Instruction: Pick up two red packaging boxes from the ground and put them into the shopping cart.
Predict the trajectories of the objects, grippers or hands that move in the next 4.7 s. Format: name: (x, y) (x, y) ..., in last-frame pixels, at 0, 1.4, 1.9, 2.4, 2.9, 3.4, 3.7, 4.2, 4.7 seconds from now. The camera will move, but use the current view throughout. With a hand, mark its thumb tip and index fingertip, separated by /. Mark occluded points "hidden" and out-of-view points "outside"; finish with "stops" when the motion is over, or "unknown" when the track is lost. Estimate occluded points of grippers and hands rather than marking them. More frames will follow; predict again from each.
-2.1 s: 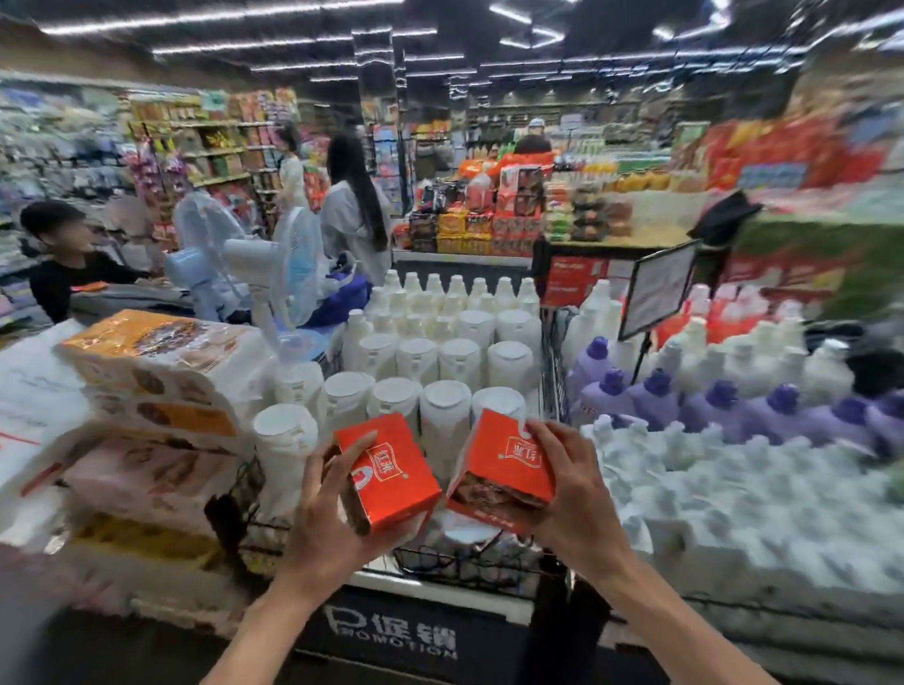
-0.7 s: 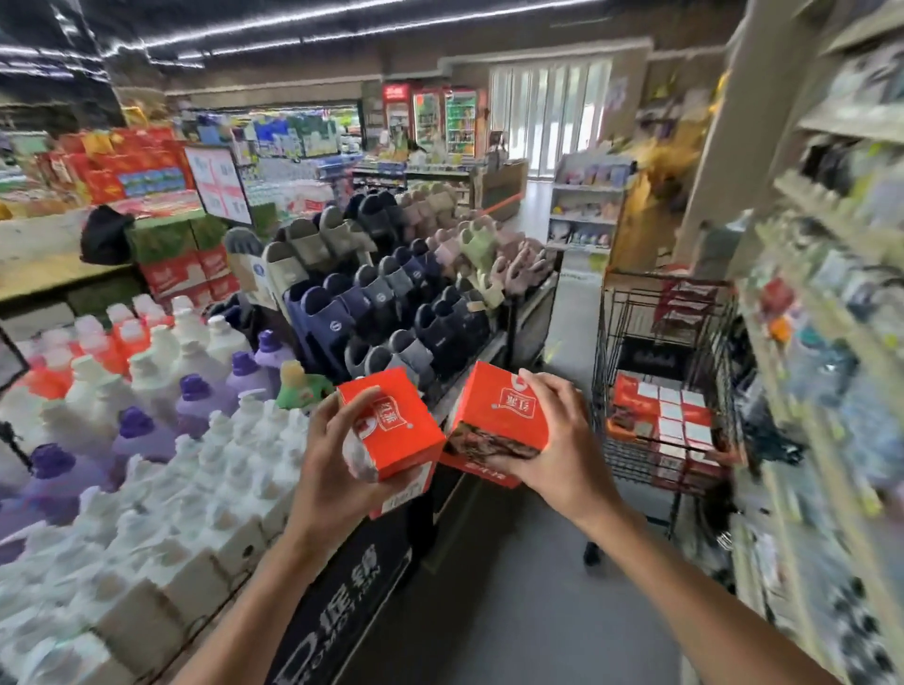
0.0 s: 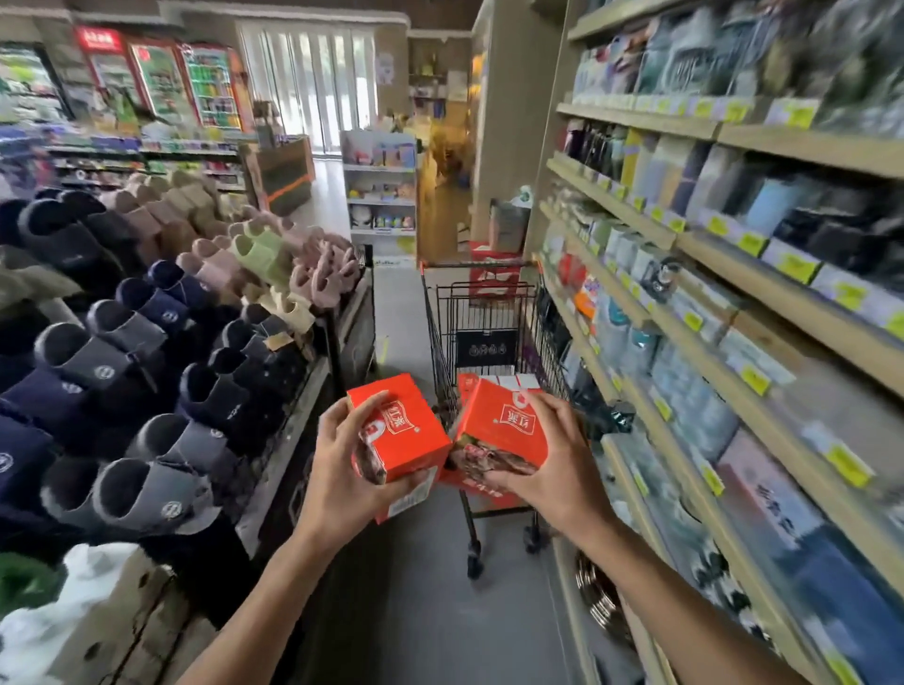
red packaging box: (398, 441) (480, 305) (478, 326) (480, 353) (480, 361) (484, 370) (489, 376) (485, 398) (483, 407)
red packaging box: (497, 436) (526, 339) (505, 382) (503, 395) (501, 407) stops
left hand: (424, 484)/(391, 396) (487, 332)/(474, 305) (484, 348)/(468, 324) (482, 375)/(474, 348) (482, 382)/(474, 355) (487, 391)/(478, 362) (490, 397)/(481, 370) (480, 419)/(476, 391) (475, 428)/(474, 392)
right hand: (486, 475)/(524, 388) (516, 342)/(549, 327) (499, 376)/(530, 379) (493, 388)/(518, 396) (487, 403)/(515, 408) (482, 418)/(515, 407) (499, 407)/(527, 393) (510, 412)/(533, 392) (514, 419)/(534, 399)

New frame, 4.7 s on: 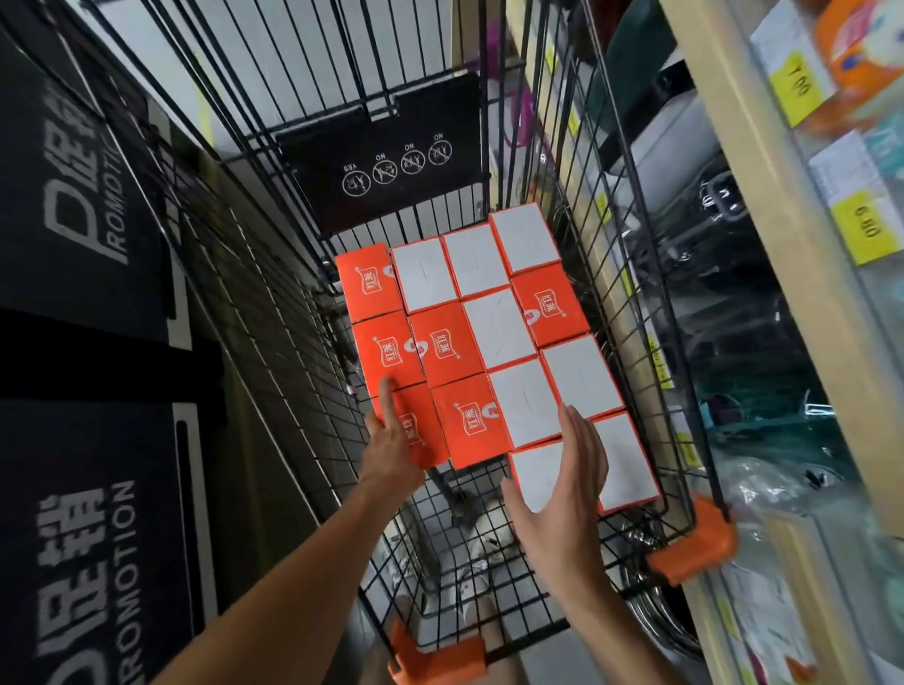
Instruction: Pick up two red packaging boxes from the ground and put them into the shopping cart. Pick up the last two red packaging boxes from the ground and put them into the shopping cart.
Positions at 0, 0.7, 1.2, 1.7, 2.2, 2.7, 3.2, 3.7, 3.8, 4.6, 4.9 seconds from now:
red packaging box: (415, 428) (399, 454) (399, 454) hidden hidden hidden hidden hidden hidden hidden hidden
left hand: (407, 472)/(381, 368) (410, 371)/(382, 244) unknown
right hand: (510, 478)/(566, 410) (546, 386)/(574, 286) unknown

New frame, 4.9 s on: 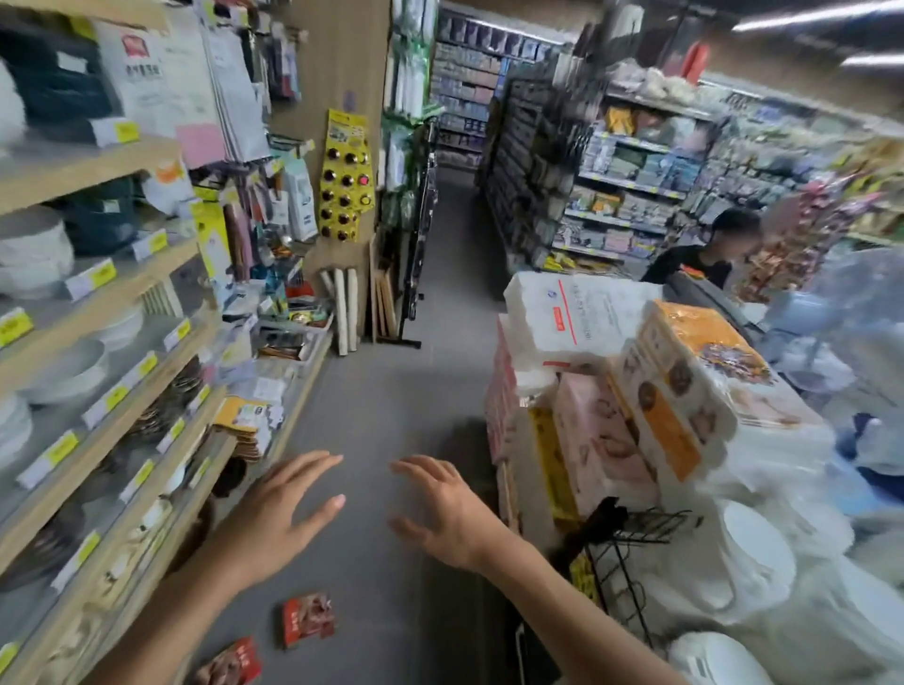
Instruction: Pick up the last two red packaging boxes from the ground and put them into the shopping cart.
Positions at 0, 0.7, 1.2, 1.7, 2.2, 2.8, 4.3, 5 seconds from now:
red packaging box: (308, 617) (308, 617) (308, 617) (311, 621) (312, 628) (317, 612) (316, 533) (306, 404)
red packaging box: (229, 667) (229, 667) (229, 667) (229, 667) (229, 667) (229, 667) (230, 571) (194, 447)
left hand: (339, 501)/(343, 456) (309, 513)/(302, 503) (298, 603)/(289, 602) (297, 672)/(282, 659) outside/(282, 671) (260, 682)/outside (245, 581)/(207, 557) (214, 464)/(164, 410)
right hand: (390, 516)/(395, 459) (356, 503)/(354, 478) (331, 585)/(328, 559) (318, 623)/(322, 593) (315, 634)/(320, 601) (319, 622)/(314, 586) (319, 542)/(315, 506) (312, 421)/(315, 369)

